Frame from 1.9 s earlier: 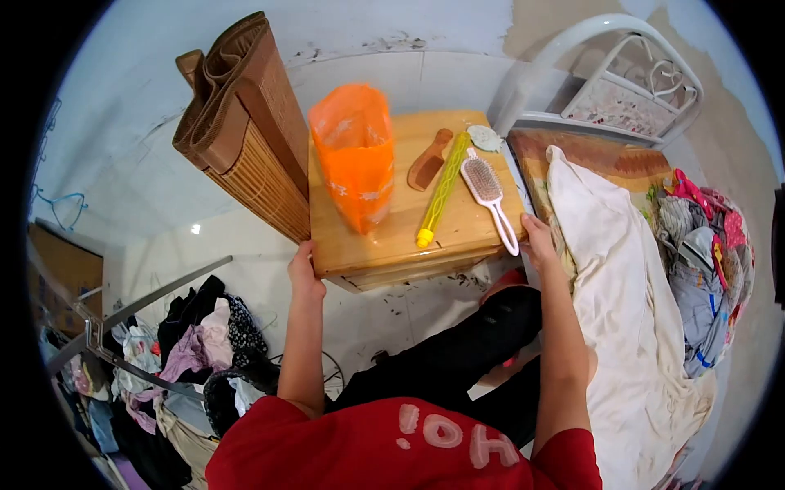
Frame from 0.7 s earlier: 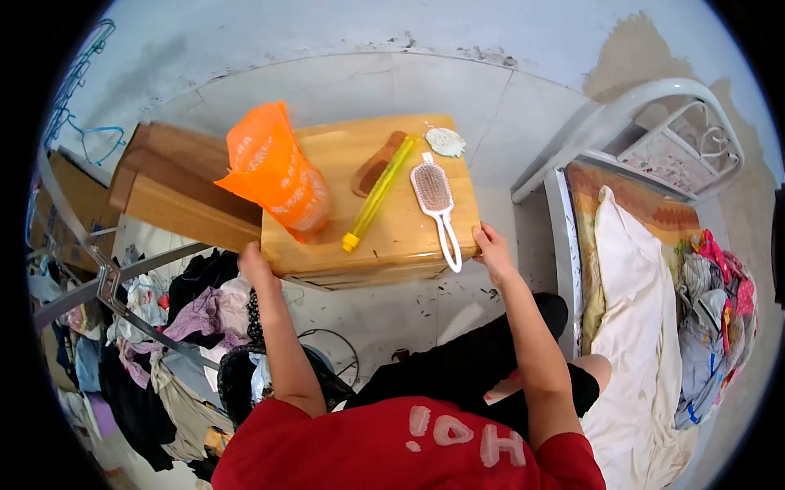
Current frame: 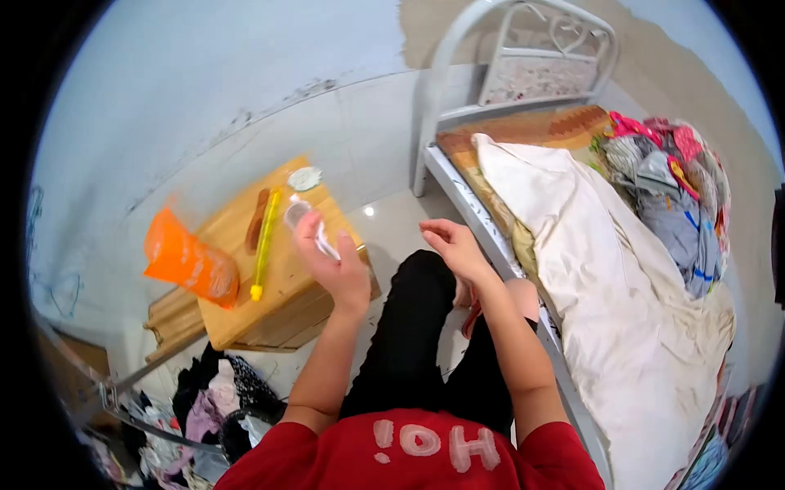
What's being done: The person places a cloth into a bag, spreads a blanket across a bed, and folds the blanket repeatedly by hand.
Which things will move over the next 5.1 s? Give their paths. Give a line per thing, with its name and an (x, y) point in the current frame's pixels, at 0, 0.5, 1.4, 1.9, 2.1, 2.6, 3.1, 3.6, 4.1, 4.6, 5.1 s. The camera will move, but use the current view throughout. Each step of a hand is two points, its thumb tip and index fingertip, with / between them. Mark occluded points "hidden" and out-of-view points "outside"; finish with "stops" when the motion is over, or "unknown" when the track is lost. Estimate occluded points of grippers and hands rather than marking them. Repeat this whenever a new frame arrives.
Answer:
cream-white blanket: (601, 282) (606, 262) (617, 253) (584, 204) (570, 197) (550, 153) (562, 172) (590, 216) (595, 221) (591, 223) (595, 218)
left hand: (341, 233)/(319, 216) (500, 200)/(492, 197) (477, 157)/(474, 159) (468, 139)/(463, 125) (471, 137)/(469, 125) (454, 128)/(459, 115) (474, 129)/(477, 110) (562, 161)/(561, 160) (574, 169)/(574, 180) (572, 161)/(574, 172) (558, 150)/(559, 158)
right hand: (426, 235)/(423, 226) (537, 250)/(545, 240) (541, 251)/(541, 252) (572, 162)/(572, 159) (571, 168)/(572, 165) (547, 119)/(548, 117) (581, 156)/(586, 148) (586, 173)/(590, 171) (611, 221)/(616, 219) (639, 224)/(640, 223) (627, 218)/(628, 218)

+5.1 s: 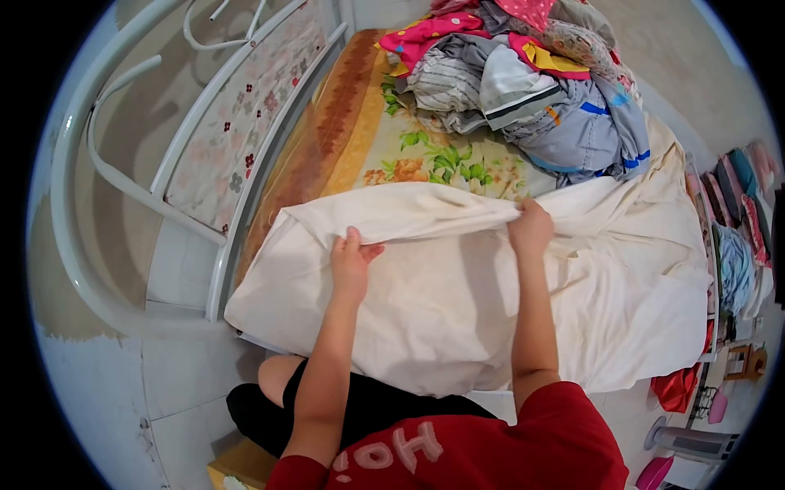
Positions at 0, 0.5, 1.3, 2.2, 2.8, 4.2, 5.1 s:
cream-white blanket: (478, 288) (495, 272) (473, 292) (415, 255) (383, 252) (366, 249) (352, 267)
left hand: (351, 227)/(362, 226) (339, 199)/(375, 198) (364, 259)/(378, 259) (341, 220)/(321, 203) (341, 237)/(327, 218) (292, 247)/(280, 233) (248, 312)/(239, 310)
right hand: (517, 215)/(520, 212) (378, 205)/(380, 199) (480, 232)/(480, 223) (335, 111)/(335, 108) (302, 197)/(325, 189) (274, 172)/(272, 169) (274, 171)/(281, 163)

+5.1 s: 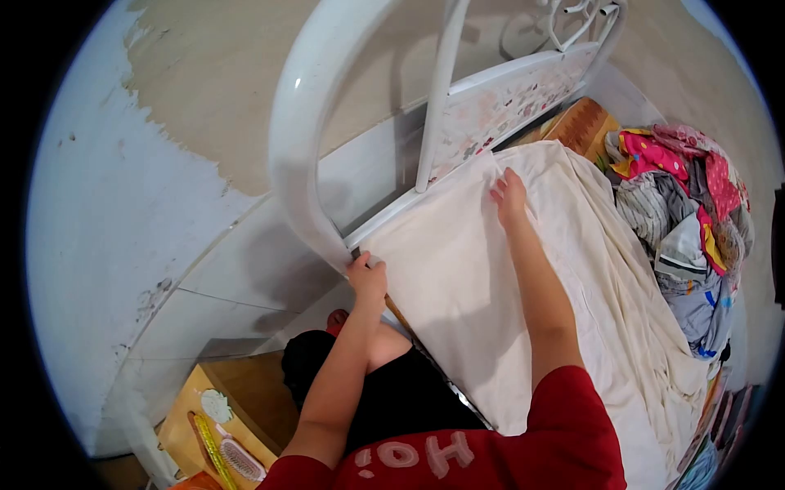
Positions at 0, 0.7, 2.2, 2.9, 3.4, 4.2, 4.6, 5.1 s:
cream-white blanket: (515, 300) (541, 331) (598, 423) (622, 451) (616, 454) (632, 469) (636, 484) (633, 476)
left hand: (381, 264)/(368, 254) (372, 258)/(373, 264) (527, 482)/(540, 472) outside/(565, 489) outside outside outside outside
right hand: (505, 171)/(506, 167) (427, 350)/(430, 325) (541, 489)/(554, 481) outside outside outside outside outside

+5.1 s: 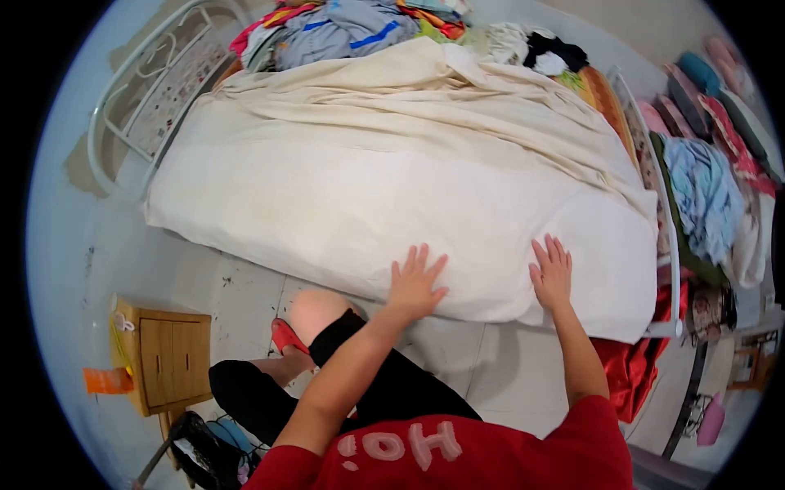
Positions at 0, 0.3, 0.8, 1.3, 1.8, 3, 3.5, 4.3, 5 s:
cream-white blanket: (417, 196) (418, 197) (503, 212) (537, 224) (549, 228) (542, 197) (520, 187) (496, 181) (531, 211)
left hand: (443, 289)/(441, 256) (466, 286)/(462, 253) (527, 330)/(549, 300) (559, 333)/(563, 328) (587, 324)/(599, 303) (597, 243)/(595, 221) (594, 242)/(591, 217) (594, 237)/(588, 216) (520, 191)/(500, 189)
right hand: (533, 266)/(536, 243) (534, 268)/(538, 244) (576, 327)/(582, 308) (610, 325)/(611, 319) (648, 297)/(658, 289) (617, 184)/(618, 179) (607, 160)/(606, 160) (588, 162)/(594, 164) (642, 266)/(639, 268)

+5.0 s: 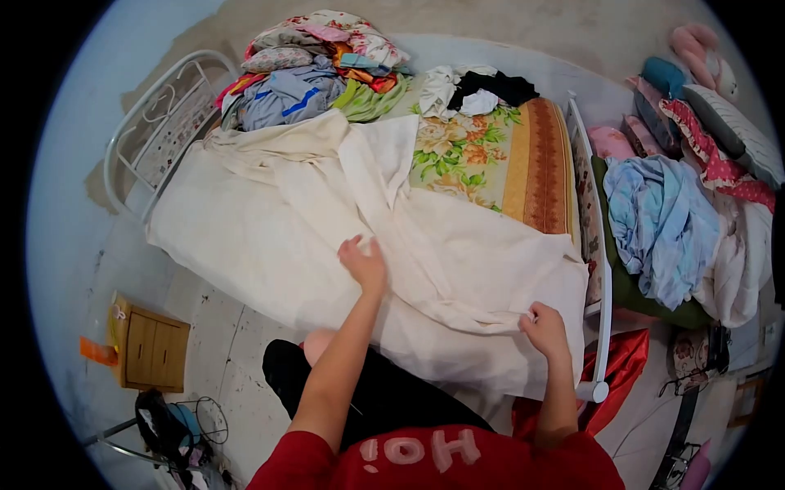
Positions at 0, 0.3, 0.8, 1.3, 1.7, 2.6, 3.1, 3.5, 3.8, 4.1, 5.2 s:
cream-white blanket: (368, 257) (370, 253) (356, 261) (357, 271) (350, 277) (301, 308) (359, 279) (359, 280) (362, 305) (365, 307) (360, 290)
left hand: (373, 239)/(354, 238) (412, 240)/(400, 242) (442, 348)/(431, 348) (363, 289)/(364, 284) (322, 272)/(329, 272) (192, 340)/(192, 310) (352, 339)/(339, 299) (351, 378)/(349, 350) (337, 362)/(334, 360) (288, 278)/(289, 277) (328, 293)/(331, 301)
right hand: (527, 317)/(526, 319) (501, 324)/(507, 322) (493, 254)/(492, 244) (421, 271)/(434, 251) (408, 283)/(397, 271) (514, 303)/(499, 310) (474, 306)/(479, 294) (488, 304)/(496, 301) (580, 343)/(586, 341) (573, 290)/(556, 273) (534, 318)/(529, 317)

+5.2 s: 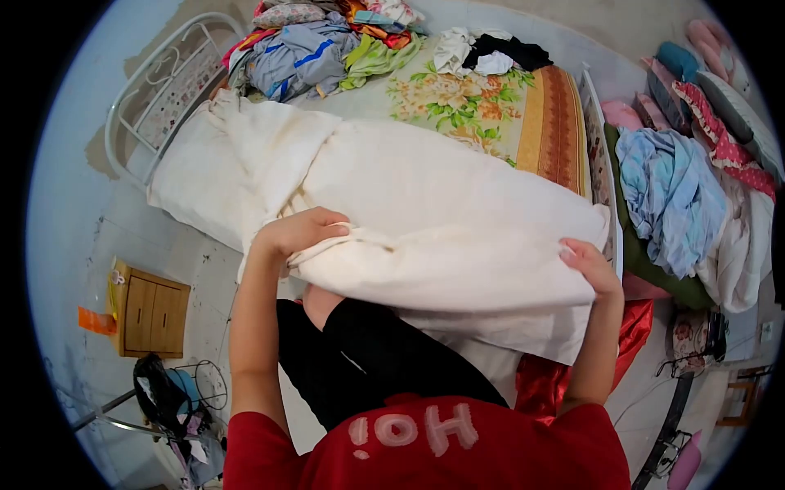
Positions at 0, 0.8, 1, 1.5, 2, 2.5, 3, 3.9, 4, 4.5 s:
cream-white blanket: (380, 220) (391, 224) (398, 229) (418, 239) (423, 259) (411, 271) (430, 263) (393, 245) (382, 236) (362, 233)
left hand: (346, 224)/(348, 234) (387, 273)/(403, 234) (387, 266)/(401, 234) (365, 201)/(371, 194) (360, 277)/(380, 267) (365, 319)/(380, 314) (402, 309)/(407, 310) (434, 290)/(448, 270) (419, 281)/(432, 260) (342, 242)/(335, 221)
right hand: (557, 260)/(550, 259) (519, 299)/(540, 285) (518, 298)/(539, 286) (593, 232)/(591, 234) (616, 290)/(611, 299) (587, 318)/(587, 330) (555, 336)/(564, 335) (515, 307)/(527, 289) (505, 301)/(516, 285) (508, 307)/(518, 288)

